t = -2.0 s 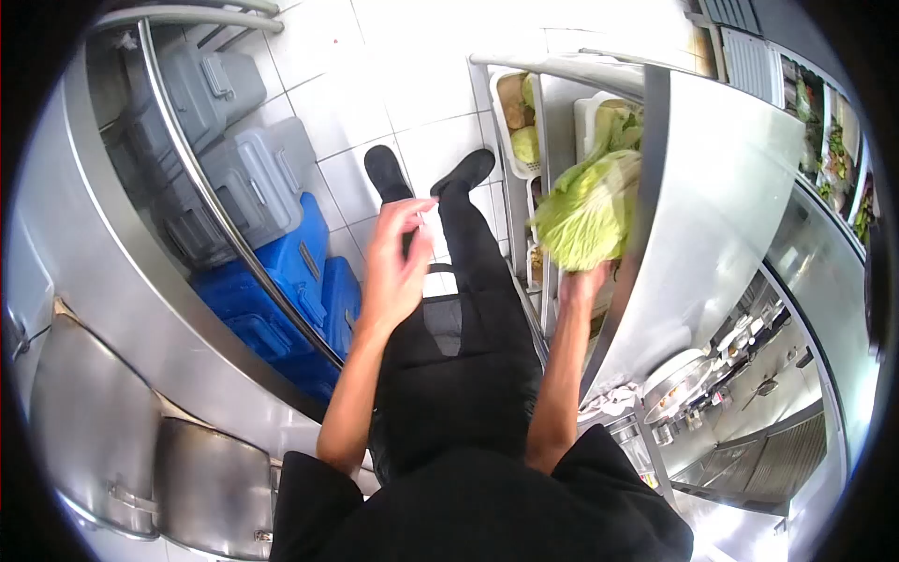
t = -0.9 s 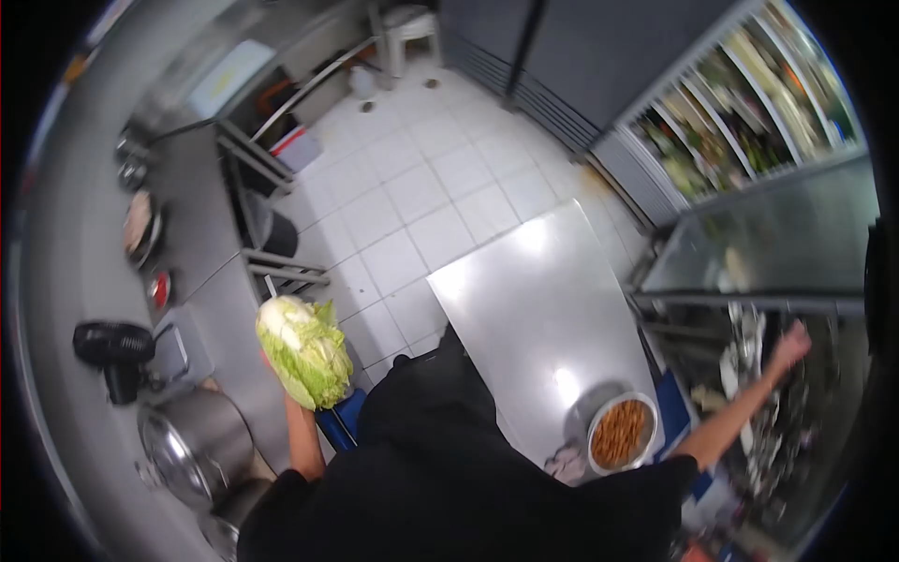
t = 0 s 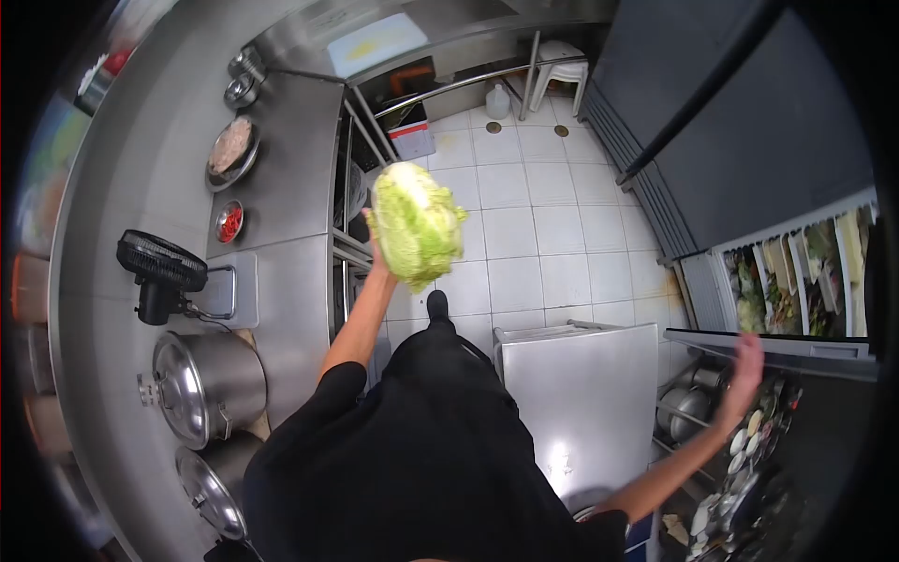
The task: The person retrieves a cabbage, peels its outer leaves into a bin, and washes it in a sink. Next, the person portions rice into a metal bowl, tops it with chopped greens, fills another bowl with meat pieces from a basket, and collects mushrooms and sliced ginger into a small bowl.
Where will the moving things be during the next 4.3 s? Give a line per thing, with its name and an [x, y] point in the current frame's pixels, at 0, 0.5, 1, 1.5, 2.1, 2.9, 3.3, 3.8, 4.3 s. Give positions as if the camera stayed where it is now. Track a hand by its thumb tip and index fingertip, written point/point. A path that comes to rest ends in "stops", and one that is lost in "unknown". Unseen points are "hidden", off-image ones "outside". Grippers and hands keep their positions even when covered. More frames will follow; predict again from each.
napa cabbage: [416, 222] [374, 174] [414, 146] [424, 141] [414, 195] [414, 201] [400, 180] [411, 185] [397, 183]
glass refrigerator door: [773, 348] [781, 214] [781, 214] hidden hidden hidden hidden hidden hidden
round trash bin with black liner: [357, 204] [357, 204] hidden hidden hidden [365, 186] [376, 180] stops
cabbage leaf: hidden hidden [400, 114] [391, 100] [345, 143] [347, 147] stops
cabbage leaf: hidden hidden hidden hidden hidden hidden hidden [390, 127] [379, 152]
left hand: [365, 210]/[409, 195] [356, 172]/[383, 167] [396, 145]/[415, 145] [399, 153]/[416, 141] [395, 216]/[402, 199] [404, 223]/[405, 205] [388, 197]/[401, 197] [390, 196]/[405, 193] [382, 201]/[388, 182]
right hand: [746, 350]/[748, 335] [370, 187]/[382, 143] [396, 107]/[403, 113] [403, 103]/[401, 109] [340, 139]/[337, 148] [367, 185]/[365, 183] [382, 158]/[388, 161] [376, 141]/[374, 144] [351, 160]/[361, 165]

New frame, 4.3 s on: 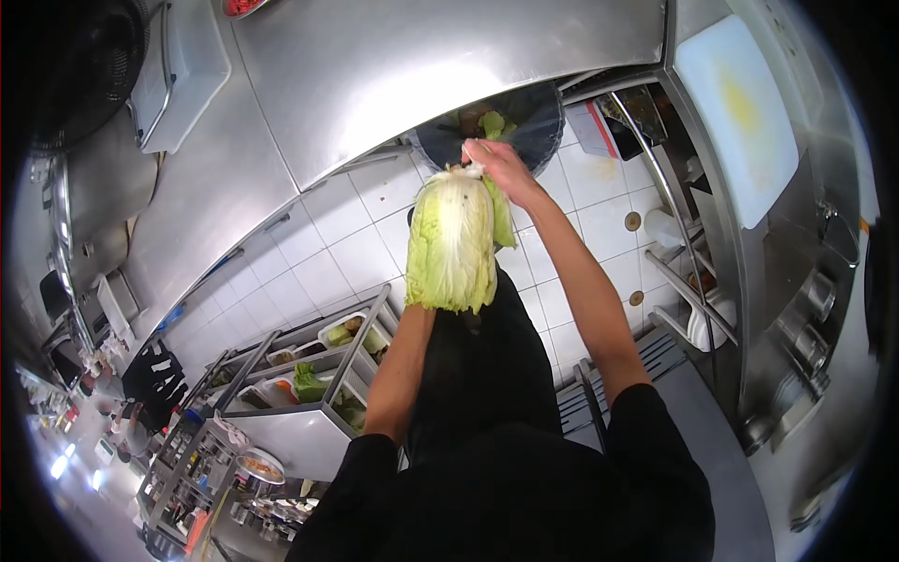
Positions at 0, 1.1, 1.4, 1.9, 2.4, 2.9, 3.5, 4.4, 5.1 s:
napa cabbage: [452, 242] [496, 223] [511, 236] [512, 265] [542, 242] [529, 271] [624, 390] hidden hidden
cabbage leaf: [497, 208] [495, 130] [495, 130] hidden hidden hidden hidden hidden hidden
cabbage leaf: hidden [446, 195] [458, 153] [495, 155] [495, 139] [495, 139] [495, 139] hidden hidden
dark gray sharpening stone: hidden hidden hidden hidden hidden hidden hidden [868, 297] [840, 257]
left hand: [414, 227]/[455, 217] [482, 210]/[461, 187] [497, 184]/[481, 166] [498, 148]/[507, 161] [541, 177]/[522, 159] [535, 186]/[528, 199] [581, 241]/[577, 226] unknown
right hand: [470, 146]/[470, 164] [513, 199]/[508, 187] [533, 221]/[524, 198] [549, 245]/[519, 237] [590, 238]/[558, 218] [571, 256]/[537, 244] [661, 394]/[644, 364] [840, 294]/[835, 278] [830, 241]/[833, 232]

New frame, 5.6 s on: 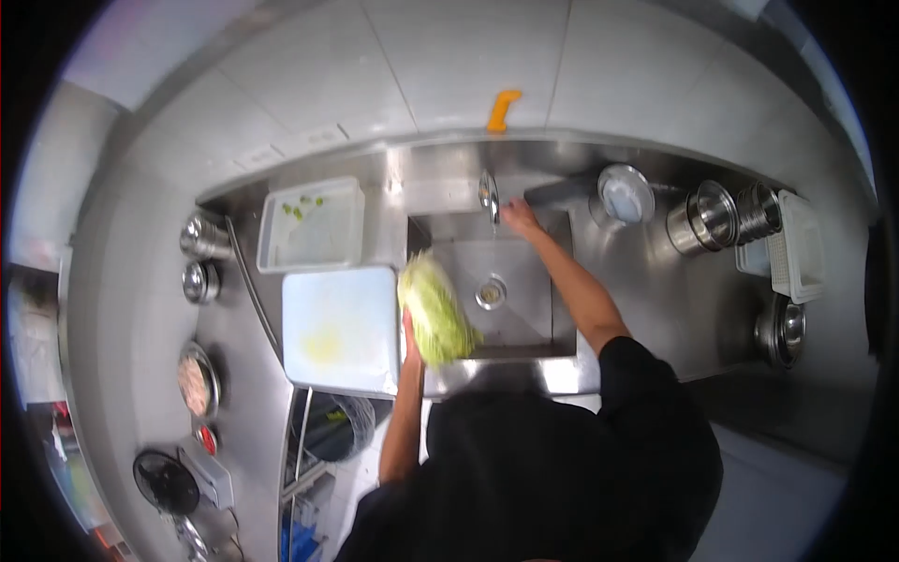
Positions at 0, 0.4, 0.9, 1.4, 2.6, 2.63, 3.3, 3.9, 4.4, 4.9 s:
napa cabbage: [435, 309] [488, 273] [491, 266] [496, 262] [484, 286] [486, 285] [460, 286] [464, 297] [454, 279] [465, 269]
torn cabbage leaf: hidden hidden hidden hidden hidden hidden [515, 281] [496, 237] [512, 241] [513, 323]
left hand: [403, 311]/[423, 297] [474, 251]/[472, 253] [486, 247]/[472, 245] [496, 251]/[491, 245] [479, 268]/[470, 262] [481, 267]/[470, 262] [477, 289]/[450, 260] [445, 292]/[449, 291] [453, 303]/[439, 283] [457, 288]/[454, 249]
right hand: [503, 209]/[505, 202] [497, 247]/[496, 243] [492, 261]/[509, 245] [505, 253]/[517, 238] [499, 266]/[500, 255] [499, 267]/[502, 256] [527, 284]/[534, 286] [506, 238]/[500, 228] [508, 221]/[492, 197] [514, 310]/[506, 298]

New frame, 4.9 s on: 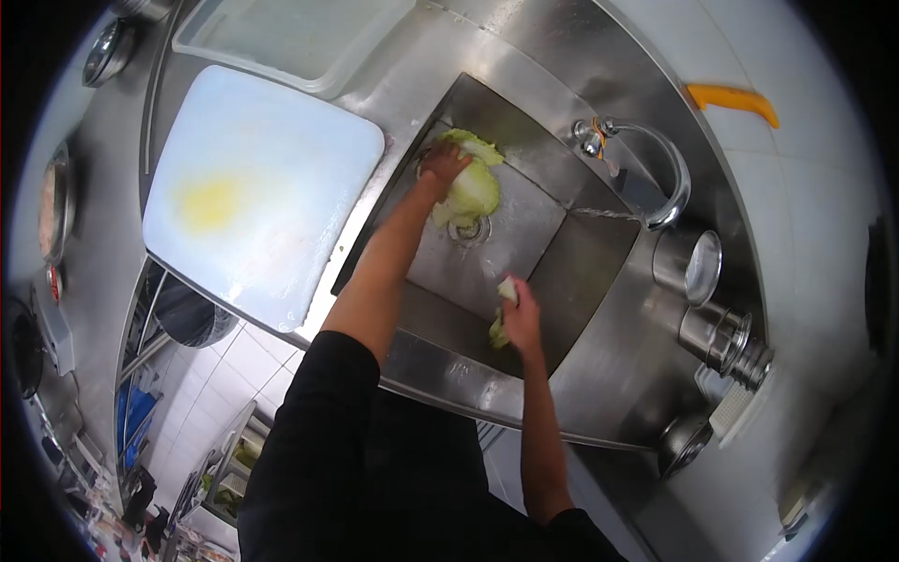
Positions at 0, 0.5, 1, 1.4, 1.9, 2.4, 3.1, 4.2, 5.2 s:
napa cabbage: [466, 187] [476, 168] [463, 179] [489, 199] [215, 458] [182, 520] [133, 461] [124, 432] [155, 509]
torn cabbage leaf: [501, 312] [487, 264] [480, 227] [549, 329] [364, 398] [175, 394] hidden hidden hidden
left hand: [440, 204]/[469, 154] [471, 194]/[455, 148] [472, 172]/[471, 171] [444, 191]/[480, 189] [183, 450]/[192, 435] [185, 531]/[174, 509] [130, 499]/[126, 463] [276, 515]/[279, 512] outside
right hand: [513, 297]/[511, 273] [501, 235]/[497, 228] [494, 183]/[493, 176] [573, 280]/[557, 269] [394, 396]/[366, 358] [157, 390]/[165, 363] [128, 452]/[135, 425] [112, 424]/[121, 430] [148, 514]/[149, 504]

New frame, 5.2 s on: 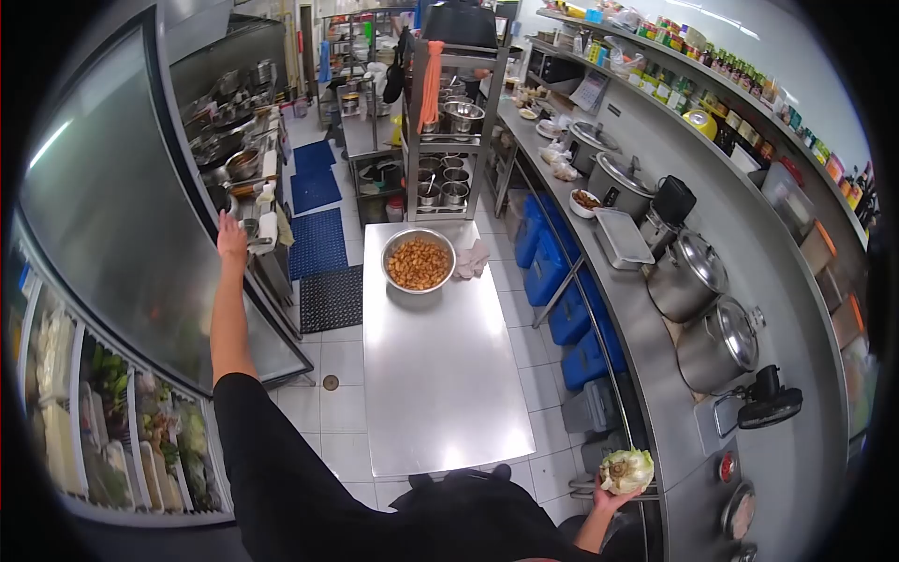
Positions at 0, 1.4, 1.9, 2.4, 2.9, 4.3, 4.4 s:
napa cabbage: [625, 471] [648, 363] [627, 276] [600, 207] [555, 146] [440, 104] [431, 105]
glass refrigerator door: [126, 211] [129, 412] [129, 412] [129, 412] [129, 412] hidden hidden
left hand: [242, 241]/[237, 230] [618, 377]/[611, 378] [585, 276]/[578, 280] [570, 196]/[569, 204] [509, 159]/[511, 164] [447, 102]/[440, 107] [440, 103]/[433, 108]
right hand: [644, 484]/[632, 466] [667, 364]/[649, 354] [641, 282]/[626, 276] [612, 214]/[599, 209] [567, 144]/[555, 142] [441, 100]/[437, 106] [433, 100]/[430, 106]

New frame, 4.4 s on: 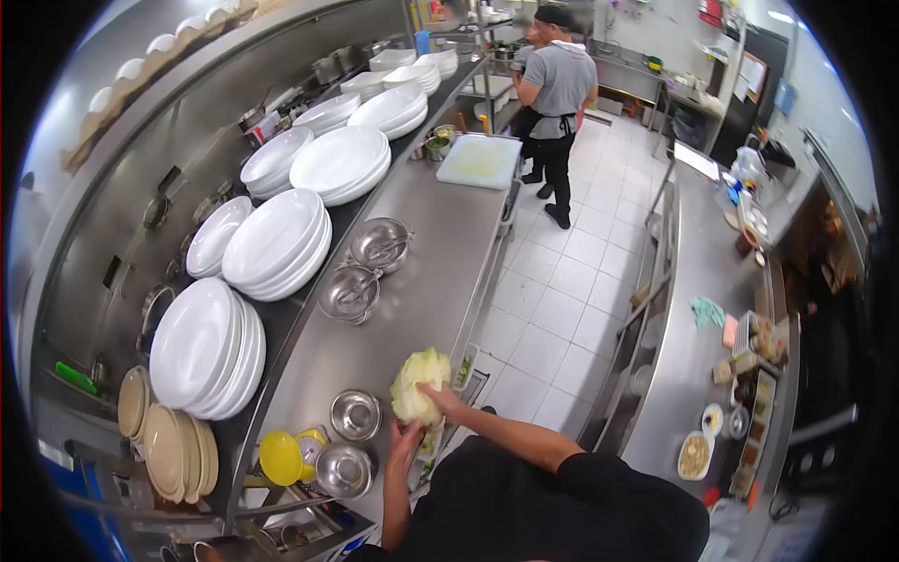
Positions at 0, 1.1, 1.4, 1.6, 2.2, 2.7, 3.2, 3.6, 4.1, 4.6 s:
napa cabbage: [420, 386] [400, 348] stops
gray plastic tub of rice: [508, 208] [508, 208] [508, 208] [508, 208] [508, 208] [508, 208] [508, 208] [518, 198] [526, 208] [567, 179]
small steel bowl: hidden hidden hidden hidden hidden hidden hidden [513, 195] [533, 209] [585, 181]
left hand: [417, 421]/[406, 412] [435, 339]/[431, 358] [480, 271]/[474, 289] [499, 245]/[493, 262] [542, 208]/[538, 225] [547, 231]/[543, 239] [549, 229]/[545, 235] [532, 224]/[530, 233] [511, 222]/[507, 231] [563, 202]/[562, 209]
right hand: [419, 384]/[421, 382] [522, 233]/[520, 238] [543, 203]/[541, 209] [556, 214]/[557, 219] [570, 181]/[572, 187] [562, 195]/[564, 199] [522, 191]/[523, 198] [530, 194]/[532, 201] [549, 194]/[551, 199] [597, 163]/[598, 164]

